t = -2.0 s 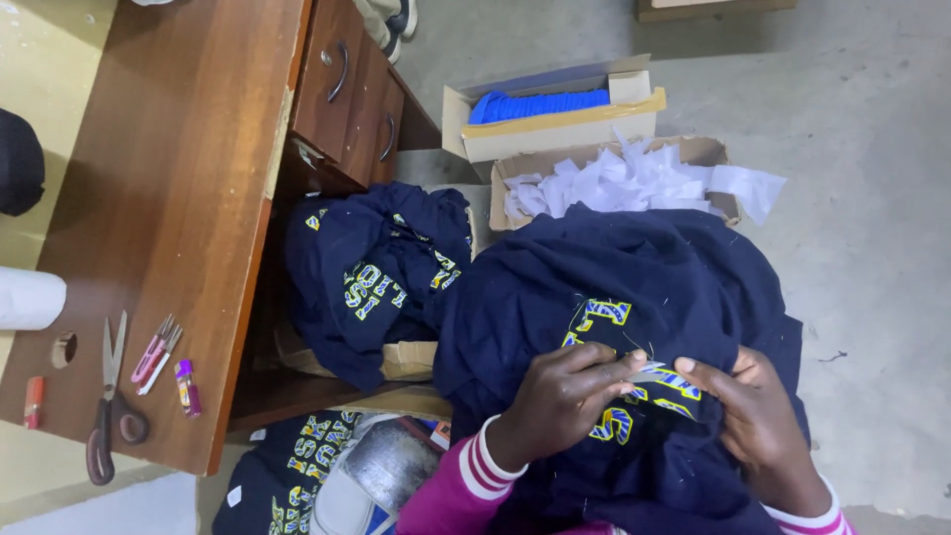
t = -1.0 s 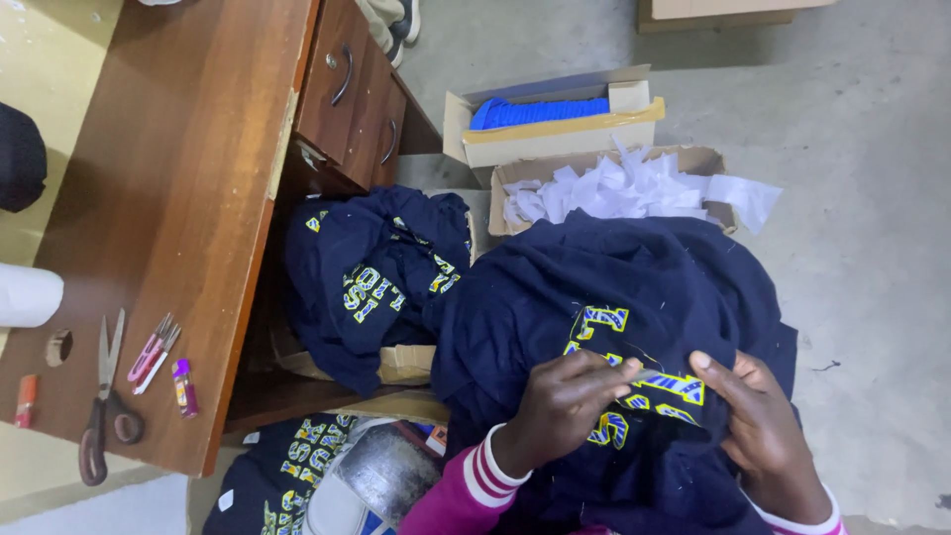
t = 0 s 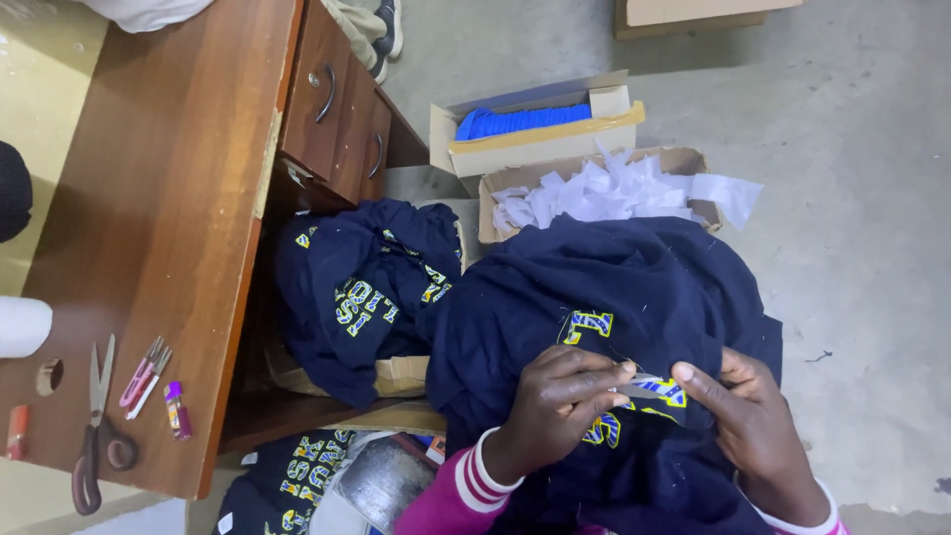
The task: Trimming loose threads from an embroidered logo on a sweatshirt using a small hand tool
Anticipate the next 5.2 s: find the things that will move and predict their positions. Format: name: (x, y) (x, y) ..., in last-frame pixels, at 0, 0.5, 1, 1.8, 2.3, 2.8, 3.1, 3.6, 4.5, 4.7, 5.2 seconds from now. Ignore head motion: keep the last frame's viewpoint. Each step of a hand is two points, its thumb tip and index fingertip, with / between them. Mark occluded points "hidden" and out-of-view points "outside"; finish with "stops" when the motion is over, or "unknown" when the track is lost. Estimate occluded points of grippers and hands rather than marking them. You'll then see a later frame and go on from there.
small metal thread snips: (630, 385) (631, 383) (618, 370) (615, 369) (629, 395) (626, 399) (629, 401) (628, 402) (633, 418) (561, 378) (561, 329)
left hand: (620, 389)/(630, 368) (621, 388)/(631, 376) (613, 380)/(614, 351) (620, 377)/(619, 349) (636, 402)/(618, 368) (633, 410)/(620, 382) (635, 412)/(620, 383) (633, 413)/(616, 378) (639, 430)/(634, 393) (570, 381)/(577, 351) (554, 357)/(574, 333)
right hand: (677, 369)/(674, 386) (672, 369)/(671, 387) (701, 386)/(683, 335) (687, 349)/(693, 317) (668, 361)/(686, 341) (667, 377)/(699, 359) (669, 378)/(701, 359) (661, 382)/(696, 359) (685, 373)/(642, 382) (672, 407)/(651, 401) (690, 427)/(693, 421)

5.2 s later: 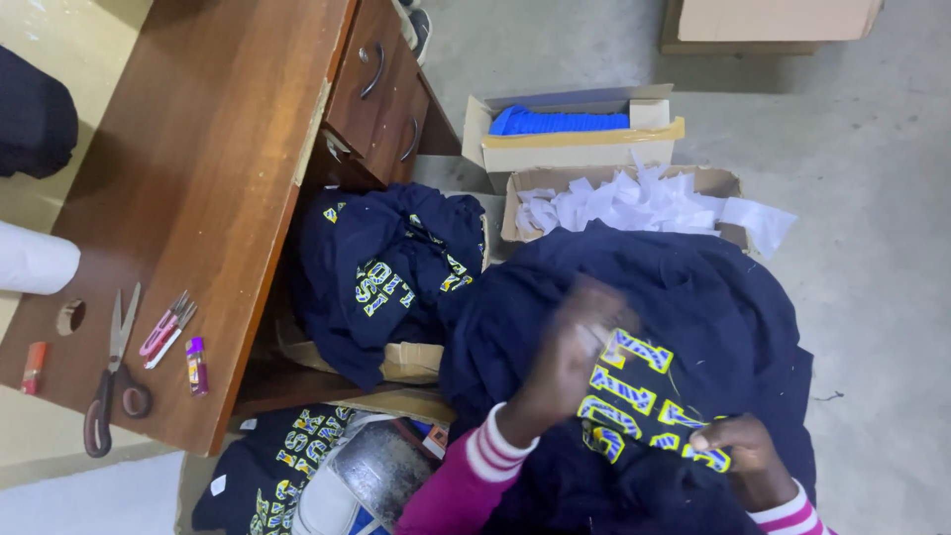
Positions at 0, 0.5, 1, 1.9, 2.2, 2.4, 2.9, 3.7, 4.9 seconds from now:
navy sweatshirt with embroidered letters: (632, 376) (641, 385) (642, 391) (658, 415) (659, 410) (653, 408) stops
small metal thread snips: (599, 336) (543, 392) (558, 386) (603, 416) (616, 495) (574, 383) (630, 449) stops
left hand: (589, 364)/(613, 342) (570, 376)/(583, 379) (591, 396)/(592, 390) (595, 417)/(612, 380) (621, 471)/(642, 447) (597, 393)/(576, 357) (629, 461)/(630, 429) (632, 464)/(633, 430) (625, 465)/(627, 432)
right hand: (703, 450)/(705, 445) (732, 393)/(720, 348) (834, 337)/(836, 341) (686, 448)/(680, 418) (688, 421)/(708, 481) (686, 420)/(662, 409) (672, 412)/(674, 396) stops

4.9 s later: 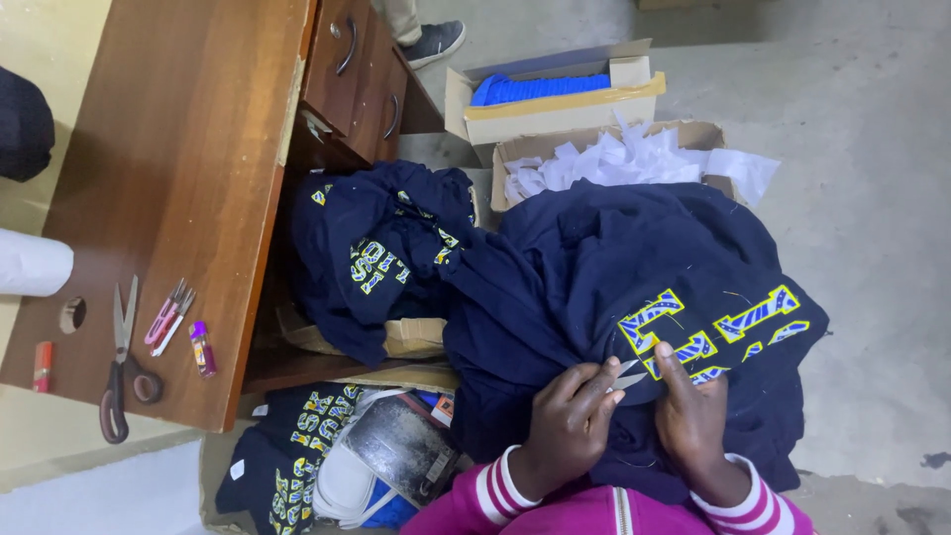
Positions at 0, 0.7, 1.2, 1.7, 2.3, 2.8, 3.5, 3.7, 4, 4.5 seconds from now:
small metal thread snips: (621, 377) (625, 374) (629, 379) (578, 354) (485, 309) (520, 308) (569, 362) (579, 361) stops
left hand: (617, 390)/(617, 360) (615, 386)/(625, 365) (618, 389)/(631, 368) (578, 362)/(575, 336) (509, 316)/(501, 298) (544, 321)/(518, 281) (564, 368)/(566, 347) (572, 371)/(576, 348) stops
right hand: (663, 346)/(666, 325) (659, 349)/(658, 335) (659, 349)/(664, 334) (656, 360)/(642, 320) (642, 385)/(623, 357) (643, 385)/(622, 343) (649, 383)/(626, 346) (647, 386)/(630, 345) (645, 387)/(636, 335) (644, 392)/(634, 338)

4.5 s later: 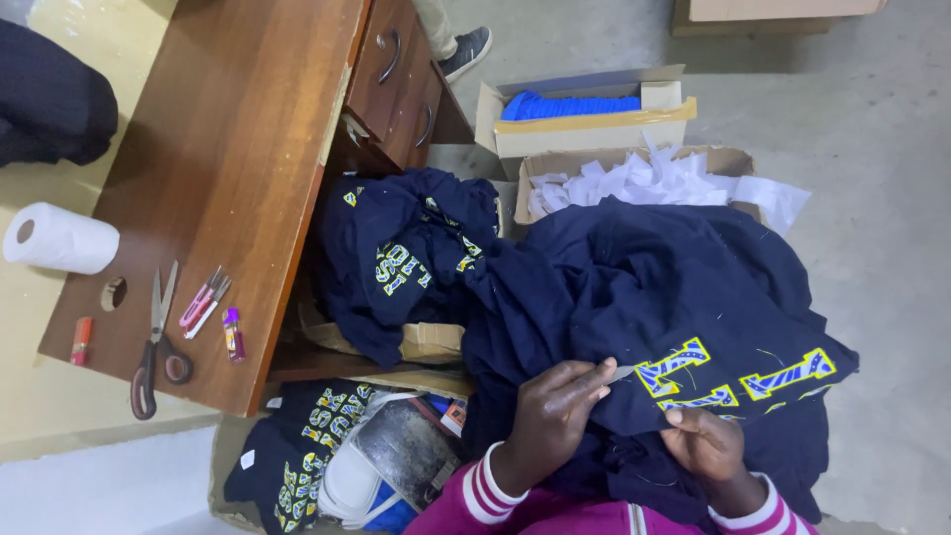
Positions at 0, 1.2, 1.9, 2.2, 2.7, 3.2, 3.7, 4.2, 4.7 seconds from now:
small metal thread snips: (614, 374) (626, 378) (631, 374) (633, 374) (632, 373) (638, 379) stops
left hand: (603, 386)/(613, 362) (620, 390)/(628, 363) (622, 386)/(628, 359) (620, 385)/(630, 360) (622, 386)/(626, 357) (625, 392)/(626, 360) (628, 393)/(634, 365) stops
right hand: (668, 412)/(660, 357) (657, 417)/(660, 429) (658, 416)/(661, 426) (659, 413)/(658, 420) (656, 416)/(660, 430) (657, 404)/(659, 388) (653, 389)/(664, 361) (653, 389)/(670, 357) (655, 389)/(678, 354)

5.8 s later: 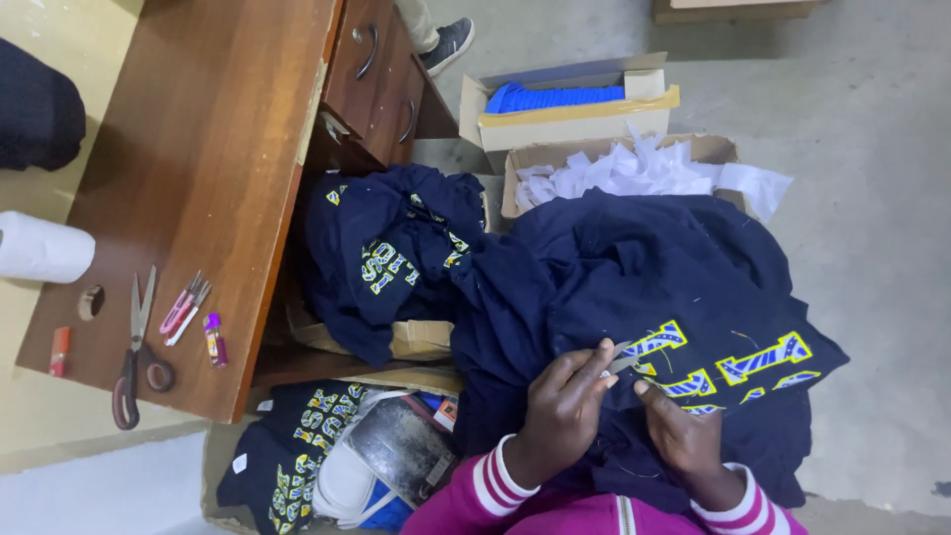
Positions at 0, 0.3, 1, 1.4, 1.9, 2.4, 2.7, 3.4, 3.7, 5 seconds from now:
small metal thread snips: (614, 361) (615, 360) (616, 369) (626, 365) (623, 371) (629, 375) (618, 368) stops
left hand: (605, 373)/(607, 343) (604, 370)/(611, 347) (603, 382)/(608, 350) (614, 382)/(617, 348) stops
right hand: (637, 389)/(644, 366) (637, 389)/(645, 365) (660, 405)/(671, 378) (657, 406)/(667, 382) (656, 416)/(663, 391) (658, 413)/(664, 391) (657, 415)/(664, 393) (658, 411)/(662, 392) (658, 413)/(664, 394) (662, 407)/(667, 389)

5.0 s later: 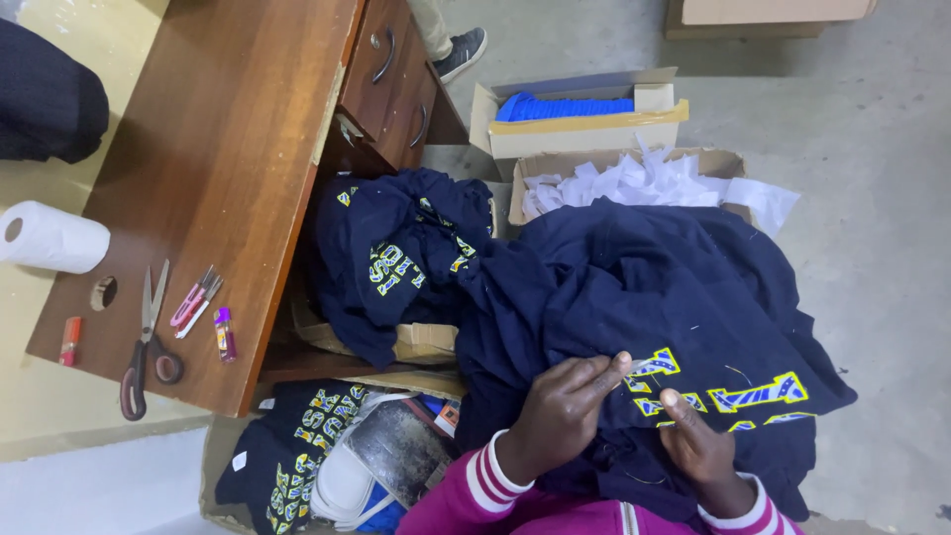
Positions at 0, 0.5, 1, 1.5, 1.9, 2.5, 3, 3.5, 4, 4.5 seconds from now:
small metal thread snips: (630, 369) (634, 367) (638, 367) (650, 380) (659, 376) (682, 491) (620, 312) (651, 462) (614, 432) (594, 364)
left hand: (606, 378)/(628, 355) (608, 376)/(630, 353) (625, 378)/(635, 349) (648, 386)/(681, 375) (646, 378)/(669, 362) outside (597, 351)/(604, 326) (650, 431)/(693, 412) (616, 409)/(664, 394) (619, 361)/(602, 305)
right hand: (667, 415)/(673, 397) (666, 424)/(680, 393) (733, 384)/(729, 358) (728, 378)/(729, 411) (736, 375)/(723, 403) (667, 395)/(663, 365) (654, 378)/(652, 351) (783, 340)/(799, 321) (715, 337)/(696, 338) (700, 372)/(685, 350)

